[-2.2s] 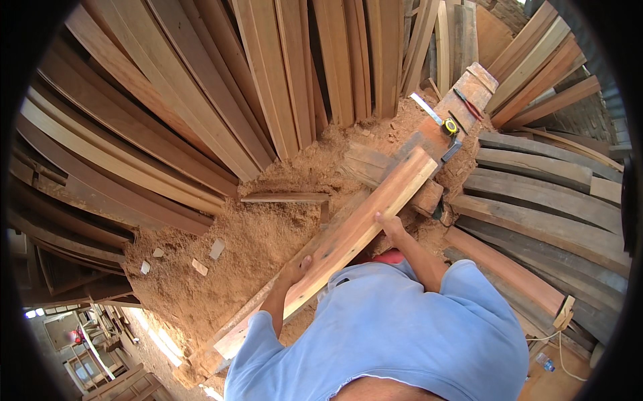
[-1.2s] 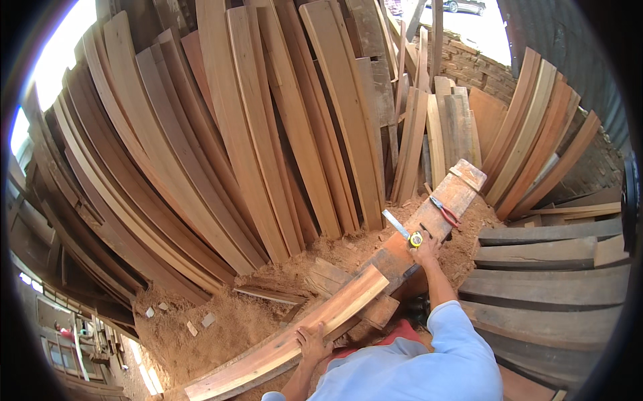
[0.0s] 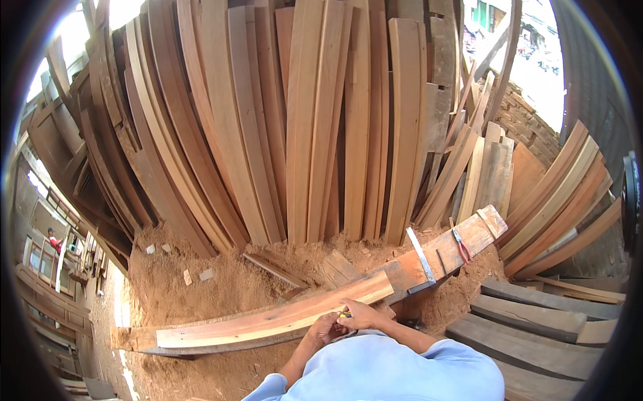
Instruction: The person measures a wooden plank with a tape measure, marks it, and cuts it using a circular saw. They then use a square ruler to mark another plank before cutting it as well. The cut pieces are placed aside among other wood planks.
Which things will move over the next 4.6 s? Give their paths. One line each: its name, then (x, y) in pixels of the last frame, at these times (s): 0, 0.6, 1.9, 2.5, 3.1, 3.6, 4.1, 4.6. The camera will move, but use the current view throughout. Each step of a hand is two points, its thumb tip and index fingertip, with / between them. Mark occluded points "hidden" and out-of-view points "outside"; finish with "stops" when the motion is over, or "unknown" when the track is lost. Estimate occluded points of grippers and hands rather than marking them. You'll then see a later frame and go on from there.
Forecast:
yellow tape measure: (345, 315) (349, 309) (333, 306) (400, 279) (401, 279) (398, 280) (357, 320) (420, 268)
left hand: (339, 313)/(343, 315) (256, 331)/(257, 331) (245, 336)/(247, 336) (237, 332)/(240, 334) (237, 333)/(239, 335) (235, 334)/(237, 335) (273, 319)/(273, 318) (318, 305)/(305, 291)
right hand: (340, 323)/(342, 304) (355, 316)/(348, 309) (338, 312)/(333, 303) (408, 284)/(399, 276) (408, 285)/(399, 277) (404, 287)/(397, 279) (359, 330)/(355, 323) (413, 277)/(420, 265)

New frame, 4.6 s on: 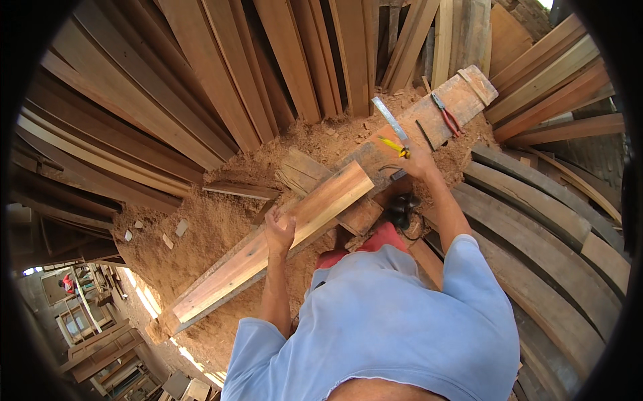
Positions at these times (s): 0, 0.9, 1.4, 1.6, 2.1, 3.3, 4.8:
yellow tape measure: (405, 152) (419, 136) stops
short brown wooden guide board: (241, 189) (241, 189) (241, 189) (243, 190) (285, 167) (323, 165) (321, 164)
left hand: (295, 219)/(277, 207) (302, 213)/(283, 186) (274, 217)/(265, 210) (266, 218)/(262, 218) (279, 230)/(274, 224) (327, 236)/(337, 216) (326, 235)/(337, 215)
right hand: (398, 161)/(404, 144) (364, 179)/(365, 177) (369, 181)/(370, 178) (367, 183)/(369, 175) (359, 199)/(364, 192) (378, 203)/(379, 203) (393, 191)/(398, 187)

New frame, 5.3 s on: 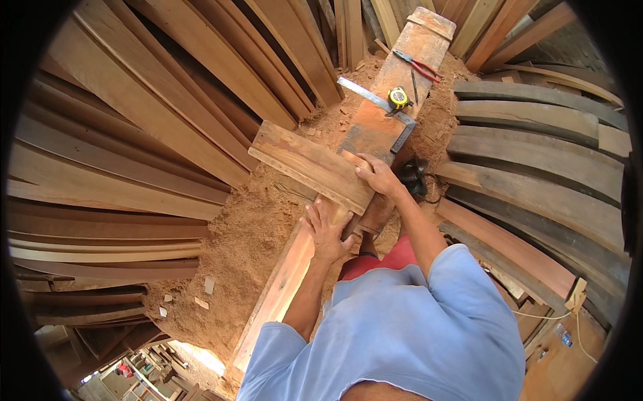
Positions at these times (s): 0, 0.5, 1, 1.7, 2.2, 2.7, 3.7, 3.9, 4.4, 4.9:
short brown wooden guide board: (313, 167) (315, 167) (314, 166) (313, 176) (304, 191) (303, 188) (316, 166) (315, 164) stops
teal circular saw: (413, 178) (413, 178) (413, 178) (413, 178) (416, 178) (423, 173) (456, 210) (440, 205) (400, 197) (393, 185)
left hand: (350, 237)/(351, 213) (350, 238)/(349, 215) (349, 238)/(349, 216) (345, 246)/(344, 227) (343, 254)/(341, 241) (339, 252)/(337, 242) (348, 236)/(348, 214) (349, 234)/(350, 212) (356, 233)/(356, 206) (390, 275)/(379, 275)
right hand: (358, 171)/(360, 155) (417, 194)/(410, 196) (387, 186)/(378, 190) (405, 216)/(409, 216) (407, 196)/(408, 193) (418, 189)/(418, 187) (458, 225)/(458, 213) (445, 228)/(445, 211) (407, 216)/(410, 201) (400, 203)/(402, 194)

